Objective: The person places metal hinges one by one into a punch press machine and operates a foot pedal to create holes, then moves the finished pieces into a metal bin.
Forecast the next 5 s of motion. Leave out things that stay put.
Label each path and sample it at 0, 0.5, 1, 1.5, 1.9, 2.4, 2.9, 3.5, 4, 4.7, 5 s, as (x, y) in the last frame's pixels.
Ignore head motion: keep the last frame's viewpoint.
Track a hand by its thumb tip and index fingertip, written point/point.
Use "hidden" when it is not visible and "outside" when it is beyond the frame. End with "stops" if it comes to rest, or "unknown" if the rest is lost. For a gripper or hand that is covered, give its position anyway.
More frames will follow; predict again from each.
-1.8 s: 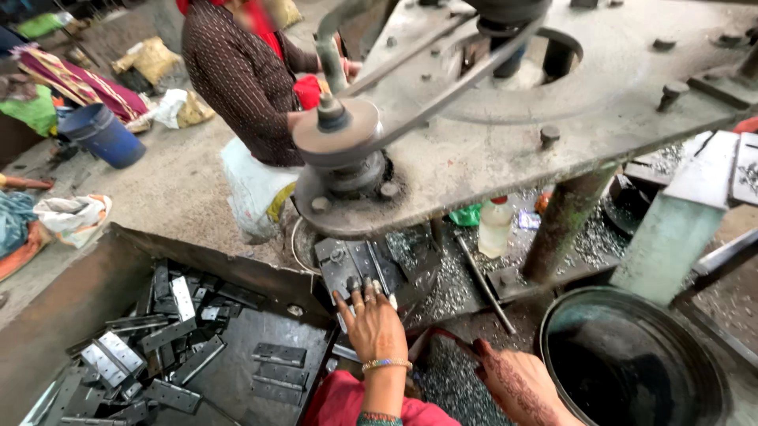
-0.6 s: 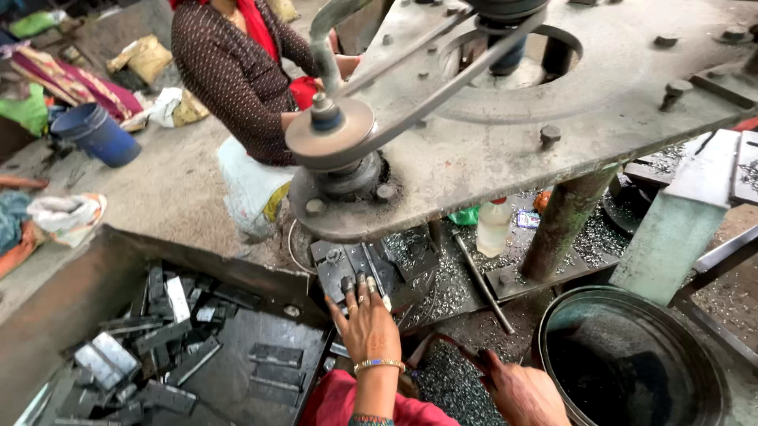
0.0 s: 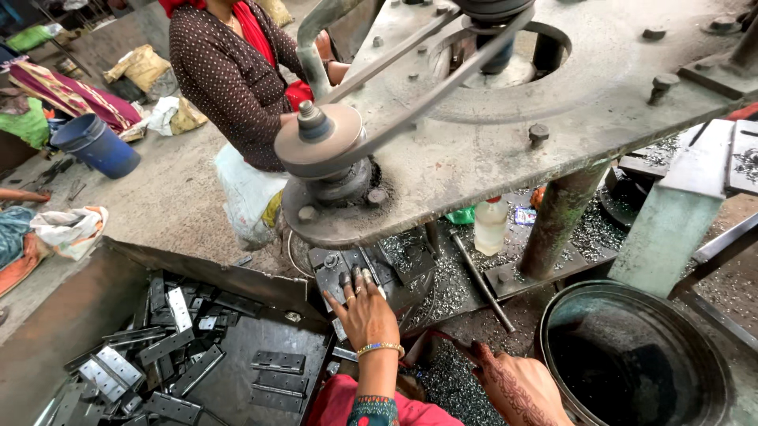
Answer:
red curved machine lever: (450, 337) (443, 330) (442, 331) (457, 345) (439, 330) (422, 328) (443, 322) (464, 318) (450, 317) (442, 321) (437, 321)
steel butt hinge: (367, 267) (374, 268) (373, 265) (368, 257) (361, 249) stops
left hand: (376, 292)/(365, 274) (383, 302)/(374, 282) (381, 300)/(372, 282) (369, 282)/(361, 260) (377, 304)/(363, 282) outside (259, 410)/(213, 412) (236, 405)/(198, 391) (234, 395)/(224, 396) (239, 410)/(216, 410) (250, 413)/(225, 409)
right hand: (474, 368)/(481, 349) (470, 369)/(480, 350) (469, 371)/(480, 345) (492, 384)/(496, 359) (465, 360)/(465, 331) (451, 361)/(446, 326) (481, 354)/(480, 321) (504, 336)/(505, 320) (495, 339)/(493, 319) (481, 354)/(478, 319) (473, 354)/(476, 326)

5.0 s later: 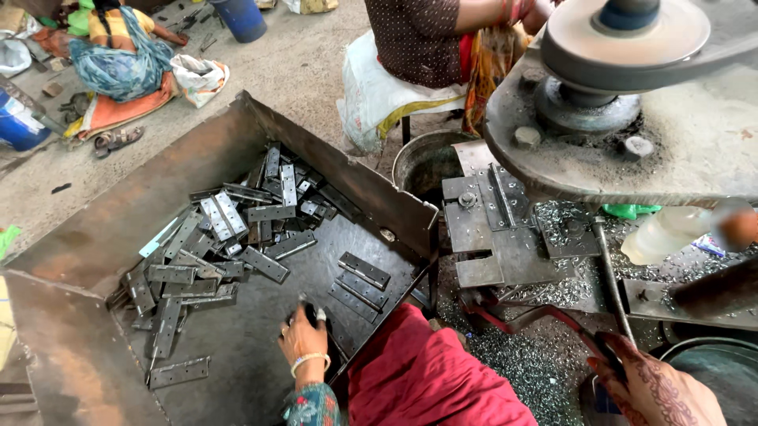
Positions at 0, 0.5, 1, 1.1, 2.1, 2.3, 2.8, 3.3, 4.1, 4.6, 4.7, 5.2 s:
red curved machine lever: (559, 314) (562, 312) (561, 312) (563, 312) (561, 323) (569, 319) (580, 337) (567, 333) (564, 337) (563, 350) (560, 345) (572, 348)
steel butt hinge: (329, 335) (331, 329) (332, 334) (333, 333) (337, 341) (368, 292) (507, 261) (509, 257) (513, 245) (503, 239) (505, 238) (512, 227)
left hand: (322, 316)/(300, 303) (320, 308)/(303, 298) (318, 306)/(303, 292) (322, 308)/(304, 294) (325, 324)/(317, 313) (348, 286)/(334, 269) (515, 305)/(494, 281) (526, 303)/(503, 263) (519, 295)/(503, 260) (506, 270)/(492, 245) (509, 277)/(497, 246) (510, 255)/(502, 222)
right hand: (601, 370)/(610, 339) (607, 370)/(612, 337) (605, 367)/(616, 337) (605, 369)/(613, 339) (592, 377)/(596, 337) (596, 373)/(600, 351) (595, 381)/(600, 355) (589, 387)/(595, 348) (601, 406)/(603, 349) (596, 403)/(599, 351) (597, 408)/(596, 353) (603, 398)/(605, 347)

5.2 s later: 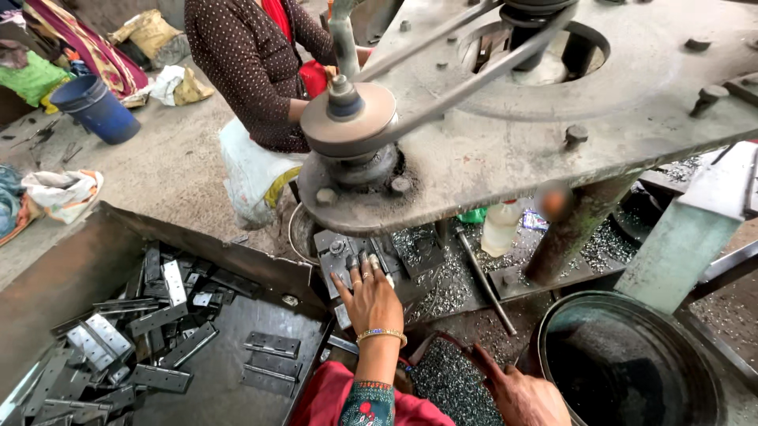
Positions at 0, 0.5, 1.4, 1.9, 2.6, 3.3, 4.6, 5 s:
red curved machine lever: (452, 340) (447, 332) (443, 326) (446, 329) (439, 326) (436, 314) (445, 329) (441, 323)
steel butt hinge: (377, 254) (363, 247) (387, 274) (402, 261) (385, 276) (382, 270) (379, 257) (376, 252)
left hand: (380, 278)/(368, 252) (362, 261)/(356, 246) (398, 311)/(382, 279) (400, 283)/(399, 262) (410, 302)/(378, 284) (393, 303)/(374, 284) (381, 290)/(373, 271) (380, 284)/(371, 260)
right hand: (483, 373)/(475, 329) (482, 375)/(475, 336) (463, 356)/(462, 336) (463, 359)/(466, 340) (464, 362)/(465, 336) (460, 343)/(470, 330) (480, 376)/(485, 357) (469, 362)/(478, 338)

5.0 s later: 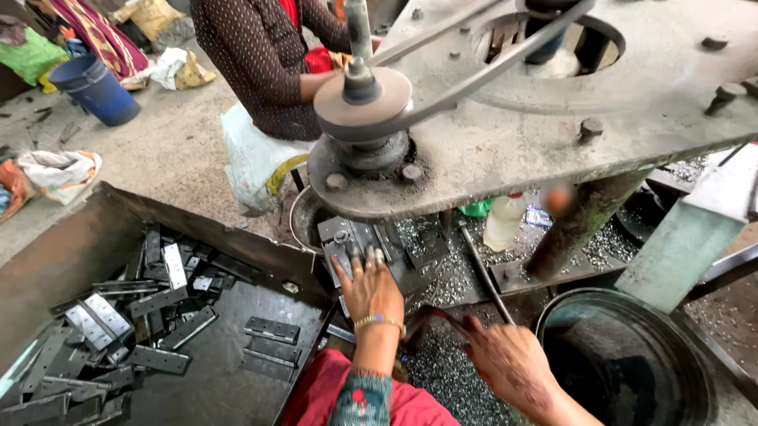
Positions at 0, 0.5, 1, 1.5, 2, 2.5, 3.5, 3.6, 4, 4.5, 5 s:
red curved machine lever: (443, 315) (447, 316) (420, 302) (415, 296) (415, 294) (422, 300) (446, 324) (439, 314) (443, 316) (445, 326) (447, 331)
steel butt hinge: (379, 243) (363, 229) (370, 226) (370, 226) (370, 226) (370, 226) (370, 226) hidden hidden hidden hidden
dark open steel hinge: (270, 359) (270, 359) (273, 348) (286, 351) (280, 356) (337, 281) (385, 264) (381, 258) (376, 245) stops
left hand: (383, 275)/(374, 251) (374, 262)/(361, 235) (285, 357)/(256, 352) (271, 343)/(239, 337) (275, 347)/(258, 346) (317, 285)/(306, 270) (395, 307)/(378, 273) (397, 296)/(376, 265) (382, 282)/(371, 260) (387, 287)/(374, 267) (383, 269)/(370, 244)
right hand: (471, 353)/(480, 330) (497, 374)/(499, 346) (447, 319)/(447, 289) (444, 311)/(447, 288) (439, 309)/(445, 288) (433, 312)/(438, 293) (478, 363)/(481, 329) (468, 349)/(473, 323) (475, 359)/(475, 327) (486, 368)/(482, 327) (480, 368)/(477, 324)

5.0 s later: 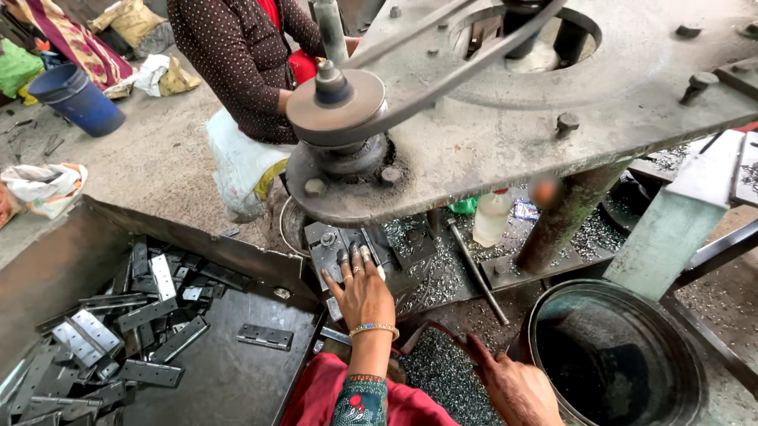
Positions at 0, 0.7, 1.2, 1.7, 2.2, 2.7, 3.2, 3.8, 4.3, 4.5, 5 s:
red curved machine lever: (442, 329) (443, 317) (443, 311) (439, 310) (441, 316) (438, 311) (441, 319) (442, 320) (452, 333) (446, 322) (439, 315)
dark open steel hinge: (368, 248) (362, 233) (402, 289) (387, 264) (381, 261) (382, 255) (379, 255) (377, 257) (376, 255) (377, 256) (368, 242)
left hand: (375, 270)/(361, 245) (359, 254)/(354, 239) (403, 312)/(398, 297) (397, 288)/(377, 266) (401, 294)/(374, 272) (392, 286)/(375, 268) (389, 289)/(376, 272) (390, 302)/(374, 272) (384, 282)/(371, 260) (379, 282)/(372, 267) (372, 271)/(362, 253)
right hand: (476, 365)/(472, 321) (480, 365)/(470, 324) (471, 350)/(469, 335) (473, 346)/(475, 337) (481, 356)/(476, 331) (469, 344)/(471, 322) (474, 352)/(469, 312) (473, 355)/(475, 331) (482, 367)/(477, 325) (476, 353)/(473, 318) (475, 360)/(472, 323)

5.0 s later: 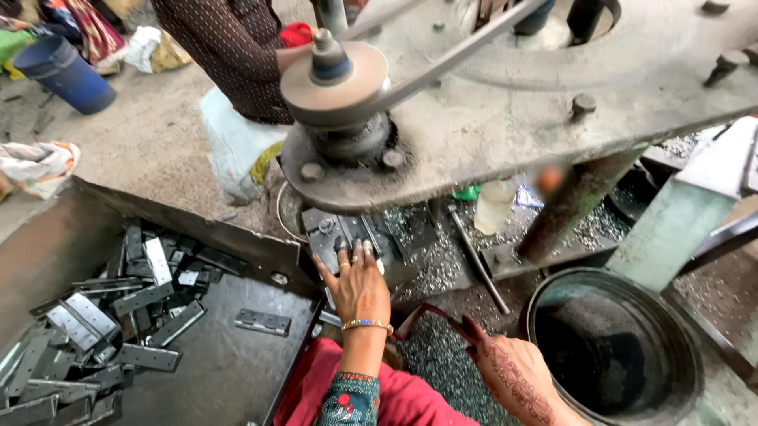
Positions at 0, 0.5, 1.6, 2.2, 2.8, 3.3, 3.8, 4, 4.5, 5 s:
red curved machine lever: (438, 312) (440, 324) (416, 293) (414, 296) (425, 310) (444, 317) (445, 326) (443, 317) (441, 318) (443, 326)
dark open steel hinge: (368, 237) (351, 232) (362, 222) (362, 222) (362, 222) hidden hidden hidden hidden hidden
dark perforated steel hinge: (262, 322) (262, 322) (274, 337) (250, 353) (382, 265) (374, 247) (366, 247) (371, 247) (369, 240) (368, 234)
left hand: (372, 267)/(362, 248) (362, 257)/(355, 245) (277, 351)/(260, 343) (241, 356)/(227, 363) (393, 306)/(393, 272) (379, 292)/(372, 276) (377, 276)/(364, 264) (378, 276)/(366, 256) (372, 268)/(365, 252) (362, 246)/(356, 229)
right hand: (474, 358)/(472, 321) (482, 366)/(478, 331) (445, 312)/(444, 281) (434, 315)/(441, 297) (437, 326)/(432, 297) (477, 360)/(481, 335) (476, 359)/(476, 322) (474, 351)/(471, 311) (476, 365)/(469, 323) (479, 366)/(473, 320)

